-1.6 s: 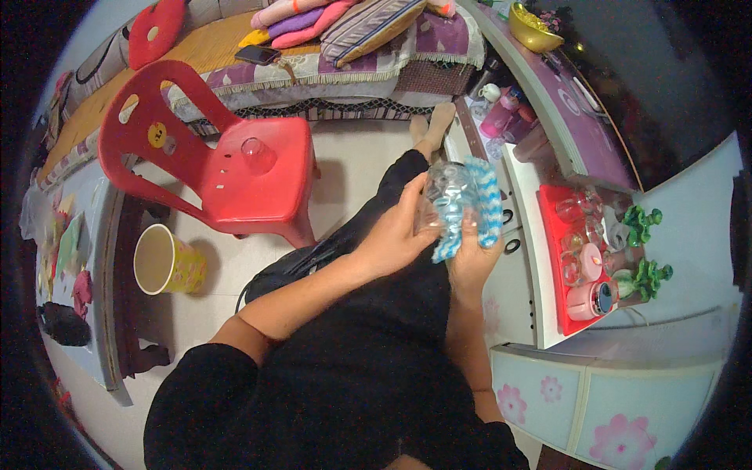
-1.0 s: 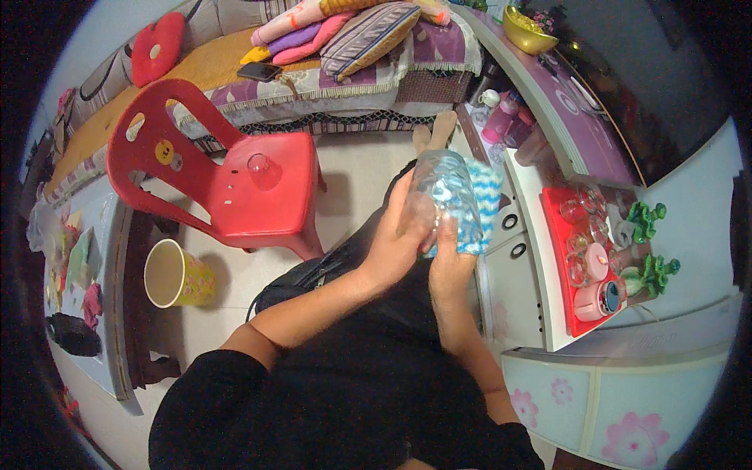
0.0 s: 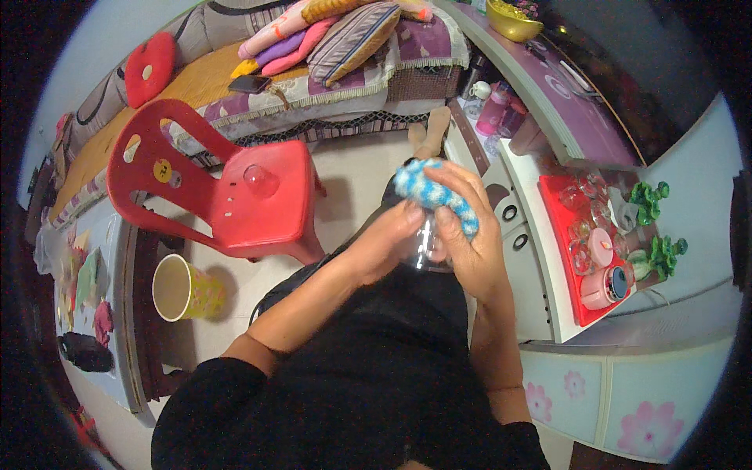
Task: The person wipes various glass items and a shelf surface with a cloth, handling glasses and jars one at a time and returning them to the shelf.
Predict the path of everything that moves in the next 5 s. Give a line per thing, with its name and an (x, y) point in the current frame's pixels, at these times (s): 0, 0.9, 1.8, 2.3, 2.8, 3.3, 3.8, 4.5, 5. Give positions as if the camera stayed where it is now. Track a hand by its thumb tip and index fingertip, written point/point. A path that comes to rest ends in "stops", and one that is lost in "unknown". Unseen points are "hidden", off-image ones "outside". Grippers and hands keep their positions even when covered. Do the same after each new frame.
clear drinking glass: (428, 235) (398, 198) (439, 236) (452, 195) (439, 137) (486, 109) (508, 129) (496, 140) (496, 140)
blue and white striped cloth: (437, 196) (458, 212) (442, 244) (455, 208) (457, 196) (424, 219) (434, 226) (436, 225) (429, 229)
left hand: (420, 208)/(444, 206) (371, 167)/(424, 187) (436, 244)/(463, 204) (462, 190)/(469, 182) (433, 140)/(442, 149) (497, 123)/(479, 118) (509, 151)/(501, 129) (362, 150)/(357, 145) (267, 180)/(249, 178)
right hand: (439, 210)/(437, 177) (465, 220)/(451, 217) (465, 247)/(458, 213) (450, 219)/(456, 196) (461, 193)/(460, 188) (426, 226)/(431, 218) (429, 229)/(434, 221) (438, 224)/(440, 220) (431, 223)/(429, 216)

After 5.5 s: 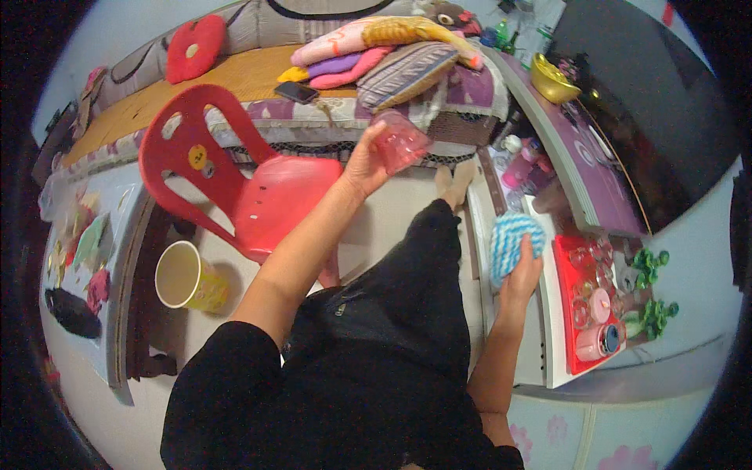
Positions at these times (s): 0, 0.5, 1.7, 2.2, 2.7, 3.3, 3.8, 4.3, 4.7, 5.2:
pink textured glass: (399, 141) (489, 309) (520, 277) (560, 279) (507, 276) (507, 261) (496, 279) (515, 261) (506, 258) (528, 262)
blue and white striped cloth: (515, 244) (509, 268) (549, 256) (569, 271) (529, 268) (538, 262) (517, 266) (549, 263) (531, 266) (553, 261)
left hand: (381, 125)/(402, 129) (503, 279)/(524, 279) (497, 231)/(501, 237) (499, 298)/(505, 283) (487, 274)/(502, 227) (498, 285)/(495, 232) (480, 270)/(489, 226) (494, 283)/(493, 223) (486, 268)/(487, 222) (498, 296)/(496, 240)
right hand: (528, 236)/(522, 229) (513, 268)/(499, 259) (527, 279)/(534, 261) (563, 294)/(571, 270) (532, 282)/(554, 256) (523, 270)/(527, 258) (524, 273)/(543, 251) (526, 274)/(532, 263) (515, 270)/(527, 254) (534, 267)/(534, 253)

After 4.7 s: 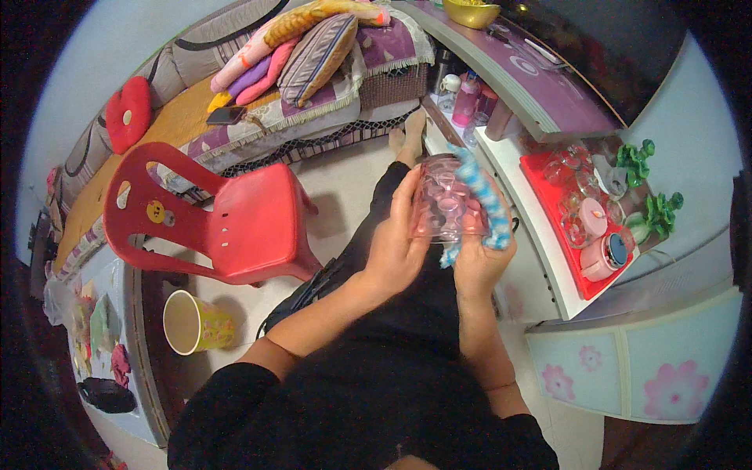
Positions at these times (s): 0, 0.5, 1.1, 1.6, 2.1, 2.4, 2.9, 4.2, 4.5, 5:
pink textured glass: (449, 200) (479, 196) (487, 202) (425, 196) (445, 247) (443, 243) (400, 224) (429, 230) (453, 205) (424, 216)
blue and white striped cloth: (484, 200) (506, 186) (519, 199) (450, 199) (459, 201) (457, 194) (416, 202) (464, 220) (477, 226) (420, 229)
left hand: (430, 217)/(413, 169) (460, 243)/(435, 185) (449, 252)/(453, 236) (397, 185)/(431, 175) (414, 205)/(445, 206) (413, 202)/(441, 203) (383, 191)/(407, 185) (399, 186)/(417, 200) (402, 186)/(428, 188) (405, 190)/(418, 189)
right hand: (466, 209)/(475, 188) (484, 200)/(483, 184) (498, 208)/(508, 191) (440, 231)/(468, 188) (491, 225)/(460, 202) (493, 211)/(462, 192) (408, 235)/(417, 197) (465, 207)/(445, 201) (489, 200)/(474, 193) (390, 250)/(407, 217)

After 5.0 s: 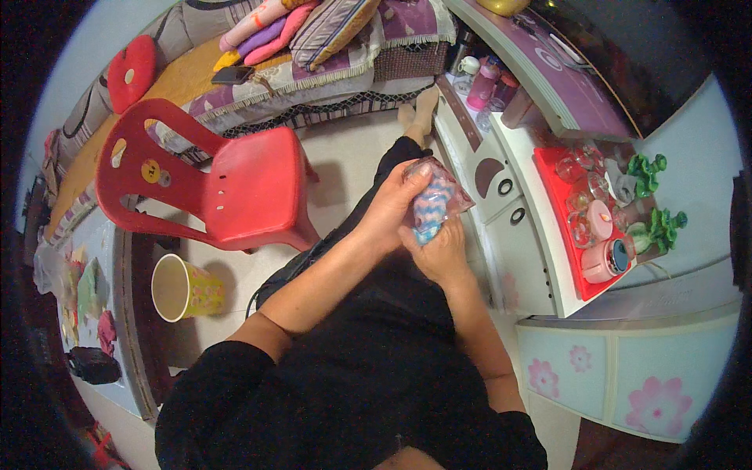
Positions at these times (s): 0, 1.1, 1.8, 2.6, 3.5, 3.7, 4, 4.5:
pink textured glass: (437, 195) (446, 197) (458, 195) (458, 194) (455, 193) (458, 195) (458, 196) (455, 190)
blue and white striped cloth: (431, 208) (443, 225) (455, 220) (456, 209) (457, 221) (457, 202) (455, 218) (452, 197)
left hand: (421, 165)/(433, 166) (435, 196)/(450, 158) (442, 199)/(451, 162) (444, 199)/(450, 166) (450, 203)/(450, 166) (449, 200)/(451, 172) (451, 203)/(453, 172) (449, 193)/(452, 175)
right hand: (399, 226)/(419, 194) (466, 219)/(456, 182) (465, 214)/(460, 193) (451, 212)/(450, 197) (482, 200)/(464, 186) (459, 211)/(453, 201) (483, 202)/(459, 190) (462, 198)/(445, 188)

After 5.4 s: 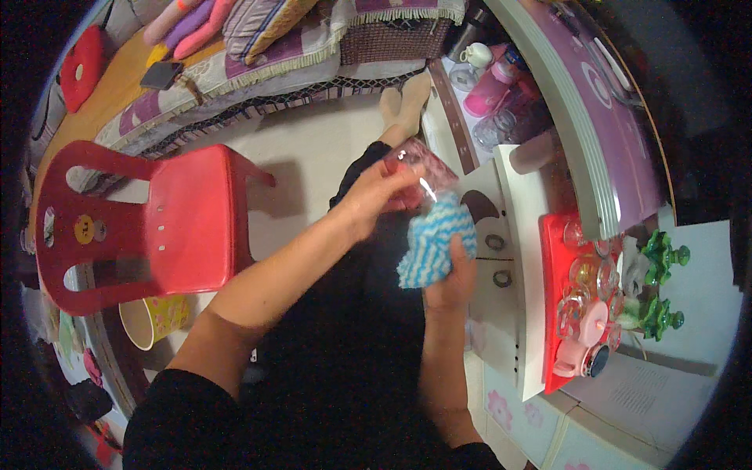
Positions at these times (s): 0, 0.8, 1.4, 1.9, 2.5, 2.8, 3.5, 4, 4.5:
pink textured glass: (418, 174) (508, 116) (503, 126) (503, 126) hidden hidden hidden hidden hidden
blue and white striped cloth: (436, 241) (396, 246) (393, 244) (412, 254) (427, 290) (426, 285) (599, 153) (585, 85) (587, 76)
left hand: (422, 171)/(421, 172) (512, 134)/(499, 103) (439, 170)/(430, 160) (410, 230)/(407, 218) (439, 272)/(441, 259) (424, 255)/(441, 239) (565, 204)/(589, 179) (563, 45)/(562, 34) (560, 29)/(562, 25)
right hand: (451, 237)/(443, 220) (396, 252)/(399, 248) (394, 244)/(398, 242) (423, 240)/(422, 229) (438, 291)/(442, 262) (440, 296)/(436, 273) (606, 166)/(618, 146) (587, 97)/(592, 87) (591, 86)/(594, 79)

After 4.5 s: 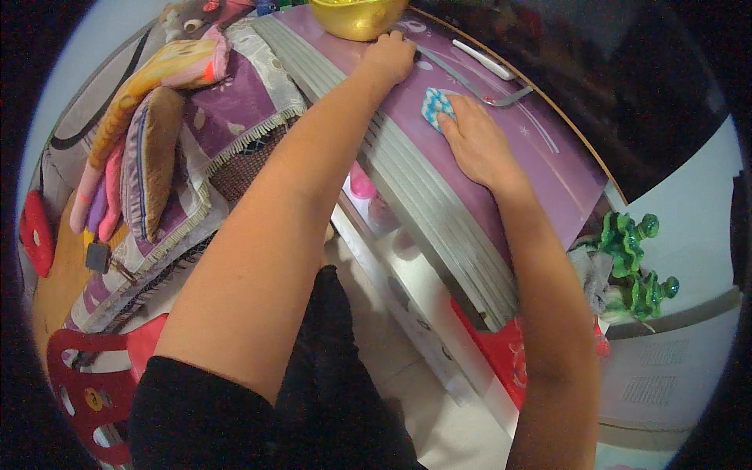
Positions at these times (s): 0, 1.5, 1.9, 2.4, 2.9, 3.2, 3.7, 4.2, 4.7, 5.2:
blue and white striped cloth: (437, 107) outside outside outside outside (321, 434) (339, 391) (436, 370) (416, 393) (393, 399)
small black stick-shaped object: (415, 54) outside hidden outside outside (283, 469) (304, 423) (417, 294) (434, 256) hidden
left hand: (405, 58)/(407, 51) outside outside outside outside (255, 431)/(283, 423) (281, 387)/(303, 379) (409, 290)/(410, 276) (431, 268)/(430, 259) (425, 266)/(426, 256)

